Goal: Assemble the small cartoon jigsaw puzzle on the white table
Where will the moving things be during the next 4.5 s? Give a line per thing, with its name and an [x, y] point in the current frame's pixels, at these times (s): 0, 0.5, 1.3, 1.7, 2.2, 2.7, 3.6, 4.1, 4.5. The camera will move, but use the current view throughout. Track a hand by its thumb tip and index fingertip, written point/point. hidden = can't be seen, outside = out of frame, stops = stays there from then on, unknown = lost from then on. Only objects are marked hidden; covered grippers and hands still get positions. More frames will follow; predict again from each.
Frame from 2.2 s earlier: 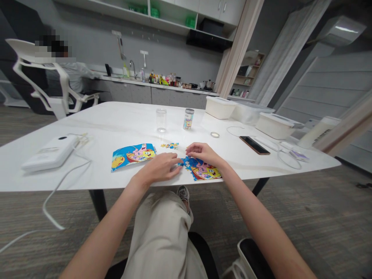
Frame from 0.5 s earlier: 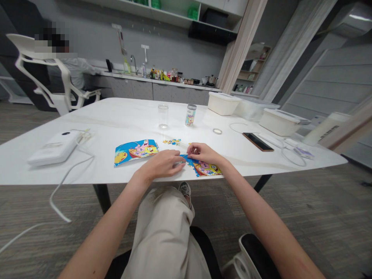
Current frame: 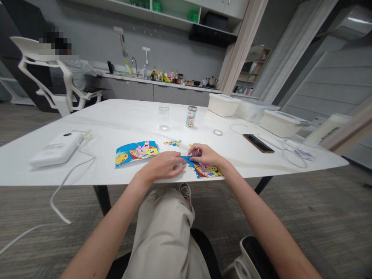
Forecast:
left hand: [184, 166]/[185, 165] [174, 154]/[174, 152] [171, 153]/[172, 155] [174, 154]/[180, 156] [168, 150]/[176, 150] [170, 150]/[174, 150] [168, 149]/[171, 148] [166, 148]/[167, 147] [169, 149]/[169, 150]
right hand: [190, 159]/[189, 156] [198, 145]/[192, 149] [202, 146]/[196, 148] [201, 146]/[195, 148] [199, 148]/[192, 147] stops

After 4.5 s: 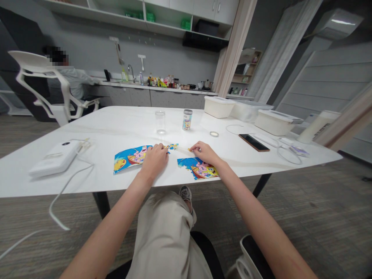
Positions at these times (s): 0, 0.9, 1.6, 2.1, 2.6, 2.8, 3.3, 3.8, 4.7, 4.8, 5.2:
multicolored jigsaw piece: hidden hidden [180, 146] [181, 149] [179, 144] [178, 145] [177, 147] [176, 150] [178, 148] [181, 161] [180, 157]
left hand: [166, 153]/[167, 154] [166, 153]/[165, 153] [165, 153]/[167, 152] [166, 153]/[166, 152] [165, 153]/[167, 152] [167, 153]/[169, 151] [173, 151]/[173, 151] [172, 150]/[173, 151] [173, 154]/[176, 149] [168, 154]/[173, 148] [169, 155]/[171, 156]
right hand: [195, 150]/[189, 152] [195, 150]/[190, 151] [180, 150]/[179, 149] [182, 151]/[182, 150] [179, 145]/[179, 145] [177, 146]/[180, 145] [176, 149]/[179, 148] [176, 152]/[179, 150] [179, 151]/[180, 149] [182, 157]/[182, 156] [181, 156]/[182, 155]

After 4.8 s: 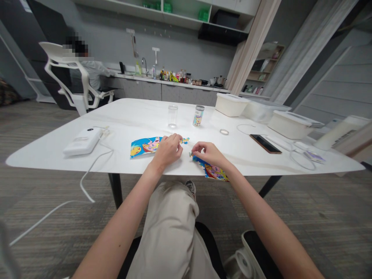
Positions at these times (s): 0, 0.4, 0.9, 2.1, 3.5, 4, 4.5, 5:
partly assembled cartoon jigsaw puzzle: [212, 168] [210, 167] [211, 166] [203, 154] [206, 155] stops
multicolored jigsaw piece: [191, 154] [190, 150] [189, 150] [198, 151] [195, 153] hidden hidden hidden
blue and yellow jigsaw piece: hidden hidden [186, 145] [186, 145] [186, 145] [192, 153] [198, 156] [200, 156]
left hand: [179, 146]/[183, 141] [179, 148]/[181, 149] [202, 172]/[206, 172] [191, 156]/[195, 155] [190, 158]/[191, 159] [188, 159]/[190, 152] [188, 159]/[189, 156] [185, 157]/[188, 154]
right hand: [192, 150]/[192, 149] [191, 150]/[191, 149] [189, 150]/[191, 148] [200, 151]/[199, 151] [198, 155]/[194, 154] stops

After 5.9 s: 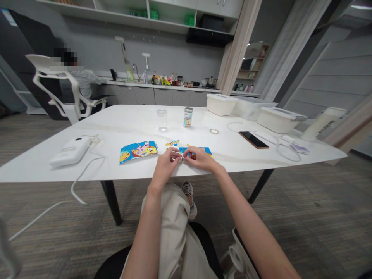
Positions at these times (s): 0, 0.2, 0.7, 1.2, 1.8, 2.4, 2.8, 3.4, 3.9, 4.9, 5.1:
left hand: [180, 158]/[180, 153] [180, 159]/[180, 155] [183, 161]/[184, 159] [182, 162]/[184, 156] [182, 162]/[183, 159] [182, 162]/[181, 161] [182, 162]/[183, 160] [182, 162]/[184, 160] [178, 161]/[181, 157] [163, 148]/[165, 146] [164, 146]/[166, 148]
right hand: [185, 159]/[184, 159] [187, 158]/[184, 159] [188, 156]/[186, 157] [187, 157]/[182, 157] [186, 156]/[181, 158] [188, 155]/[182, 155] [187, 155]/[181, 155] [188, 155]/[181, 152] [191, 152]/[182, 150] [191, 147]/[187, 148] [191, 147]/[187, 148]

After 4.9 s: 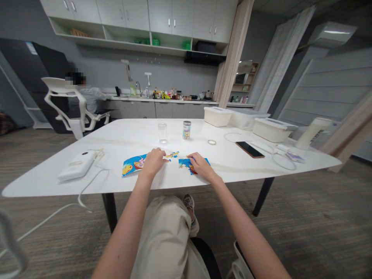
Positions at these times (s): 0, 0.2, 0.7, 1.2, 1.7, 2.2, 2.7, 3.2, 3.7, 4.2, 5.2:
yellow jigsaw piece: hidden hidden hidden hidden hidden hidden hidden [190, 155] [188, 155] [187, 157] [185, 170]
left hand: [164, 160]/[166, 158] [166, 158]/[167, 160] [168, 159]/[169, 160] [174, 160]/[175, 160] [164, 156]/[167, 155] [167, 157]/[167, 159] [167, 157]/[168, 159] [168, 158]/[169, 159] [170, 158]/[172, 159] [170, 159]/[173, 159] [175, 163]/[180, 164]
right hand: [191, 158]/[187, 159] [191, 159]/[186, 159] [191, 160]/[187, 160] [190, 158]/[186, 161] [193, 156]/[190, 160] [199, 157]/[195, 158] [198, 158]/[194, 159] [192, 156]/[191, 157] [188, 156]/[187, 154] [187, 157]/[188, 157] [185, 173]/[182, 171]

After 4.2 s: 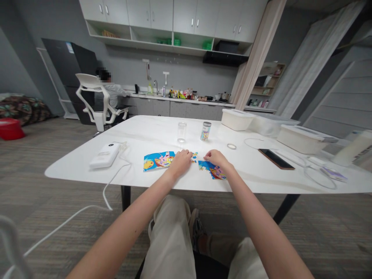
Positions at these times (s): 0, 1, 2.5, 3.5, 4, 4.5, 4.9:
yellow jigsaw piece: [205, 158] [204, 171] [202, 170] stops
left hand: [188, 159]/[191, 159] [194, 164]/[199, 165] [197, 169]/[199, 170] [196, 167]/[201, 166] [198, 168]/[203, 167] [198, 169]/[203, 167] [198, 167]/[198, 166]
right hand: [205, 158]/[205, 159] [205, 175]/[201, 172] [203, 175]/[200, 177] [225, 170]/[221, 165] [223, 173]/[218, 167] [222, 171]/[220, 164] [224, 170]/[222, 163]

